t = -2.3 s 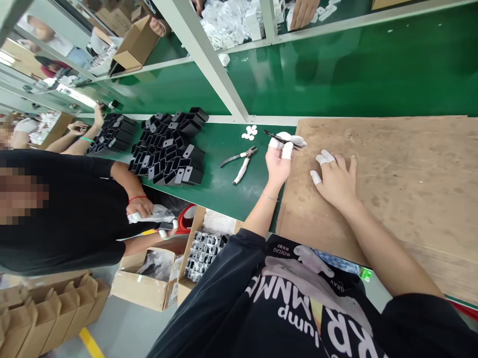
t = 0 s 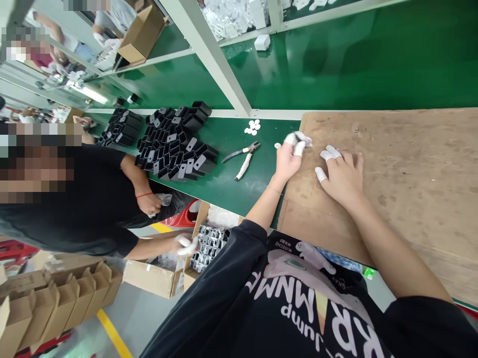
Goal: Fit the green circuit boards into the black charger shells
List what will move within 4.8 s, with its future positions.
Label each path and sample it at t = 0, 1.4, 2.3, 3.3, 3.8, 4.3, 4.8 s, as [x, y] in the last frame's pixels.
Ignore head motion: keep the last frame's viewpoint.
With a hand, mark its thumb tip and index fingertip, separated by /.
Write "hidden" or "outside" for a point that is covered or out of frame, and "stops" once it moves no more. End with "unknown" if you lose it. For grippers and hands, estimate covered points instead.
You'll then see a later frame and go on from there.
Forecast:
black tweezers: hidden [282, 133] [296, 135] [294, 132] [293, 130] stops

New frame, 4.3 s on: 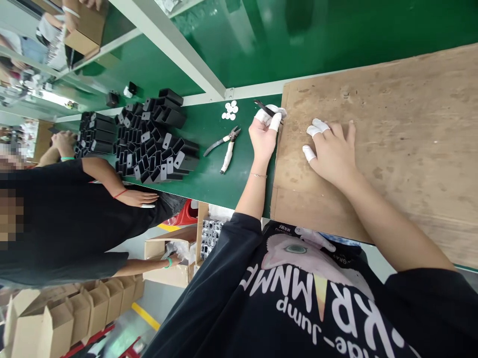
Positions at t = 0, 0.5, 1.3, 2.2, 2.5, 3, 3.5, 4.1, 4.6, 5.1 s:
black tweezers: [266, 109] [270, 109] [273, 109] [268, 109] [270, 110] [262, 111] [276, 111] [280, 108] [270, 111] [265, 112]

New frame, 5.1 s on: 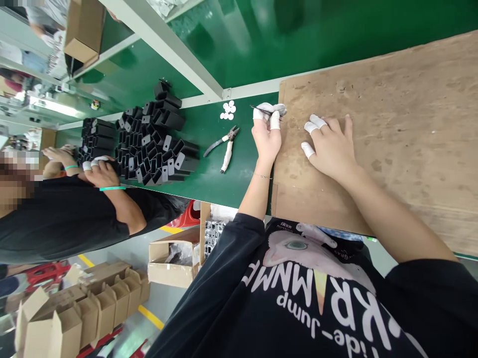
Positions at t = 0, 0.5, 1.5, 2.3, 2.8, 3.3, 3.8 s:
black tweezers: [263, 110] [277, 110] [272, 111] [275, 107] [273, 110] [267, 109] [277, 106]
left hand: [274, 116]/[277, 102] [283, 115]/[284, 106] [281, 111]/[282, 112] [282, 113]/[283, 114] [280, 113]/[281, 115] [276, 110]/[277, 112] [286, 114]/[285, 117]

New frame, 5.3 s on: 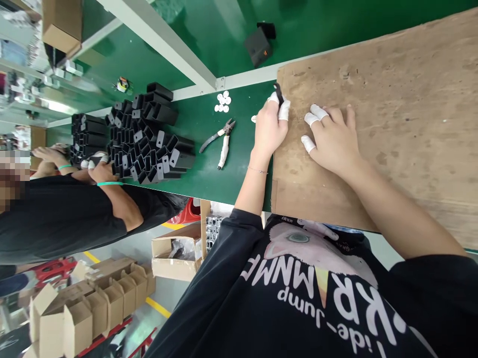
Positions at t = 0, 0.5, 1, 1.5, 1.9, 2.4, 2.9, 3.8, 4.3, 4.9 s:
black tweezers: [279, 94] [246, 102] [257, 105] [277, 109] [274, 110] [305, 122] [340, 96] [324, 101] [350, 90] [358, 90]
left hand: [287, 103]/[285, 108] [255, 94]/[260, 105] [273, 92]/[274, 111] [278, 94]/[285, 103] [292, 102]/[290, 107] [315, 130]/[319, 111] [292, 109]/[296, 101] [298, 113]/[301, 103] [297, 117]/[303, 107] [296, 117]/[302, 108]
right hand: [304, 137]/[303, 116] [305, 136]/[306, 117] [306, 136]/[306, 117] [307, 129]/[305, 115] [308, 128]/[310, 105] [317, 127]/[316, 121] [341, 102]/[342, 91] [331, 109]/[325, 99] [352, 101]/[346, 81] [356, 100]/[352, 84]

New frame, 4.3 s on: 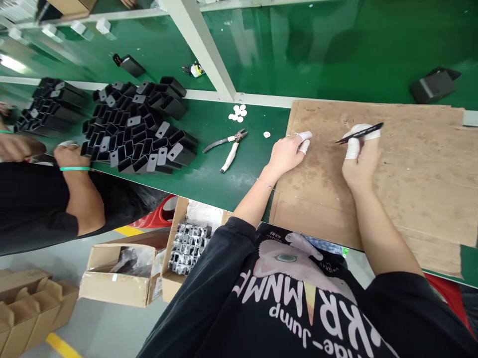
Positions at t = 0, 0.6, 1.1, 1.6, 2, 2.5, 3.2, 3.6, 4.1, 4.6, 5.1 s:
black tweezers: [360, 133] [363, 132] [361, 137] [368, 131] [343, 131] [340, 133] [336, 133] [332, 159] [333, 164] stops
green circuit board with wired black plug cover: [196, 70] [196, 70] [196, 70] [196, 70] [196, 70] [196, 70] [196, 70] [196, 70] [196, 70] [91, 44] hidden
left hand: [305, 142]/[309, 136] [304, 142]/[308, 136] [304, 142]/[309, 137] [305, 142]/[310, 137] [305, 143]/[310, 137] [305, 143]/[310, 139] [305, 144]/[310, 140] [298, 132]/[303, 127] [296, 134]/[302, 130] [295, 135]/[303, 132] [291, 132]/[298, 130]
right hand: [351, 140]/[347, 126] [354, 140]/[351, 129] [349, 143]/[347, 130] [346, 143]/[338, 133] [341, 139]/[336, 133] [338, 141]/[329, 138] [343, 140]/[335, 141] [339, 158]/[342, 163] [295, 80]/[305, 55] unknown

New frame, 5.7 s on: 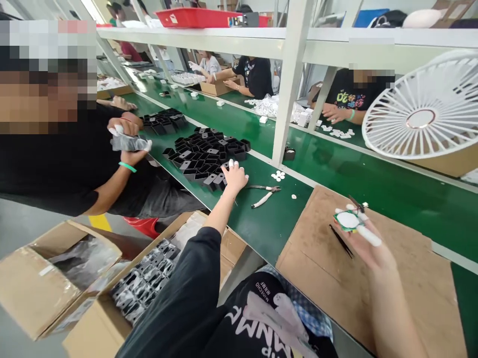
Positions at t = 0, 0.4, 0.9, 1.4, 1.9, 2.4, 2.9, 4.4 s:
green circuit board with wired black plug cover: [349, 220] [389, 220] hidden outside [428, 212] [425, 204] [433, 200] [459, 192]
black charger shell: [231, 169] [280, 172] [382, 197] [373, 209] [371, 208] [371, 205] [369, 203] [373, 208]
left hand: [246, 175]/[244, 171] [278, 173]/[281, 168] [382, 222]/[398, 179] [375, 233]/[390, 195] [372, 233]/[405, 196] [370, 230]/[400, 190] [372, 228]/[393, 189] [366, 223]/[382, 184]
right hand: [358, 222]/[351, 208] [366, 229]/[366, 210] outside [405, 241]/[476, 211] [391, 230]/[402, 227] [378, 225]/[404, 199] [376, 222]/[416, 198] [356, 213]/[418, 171]

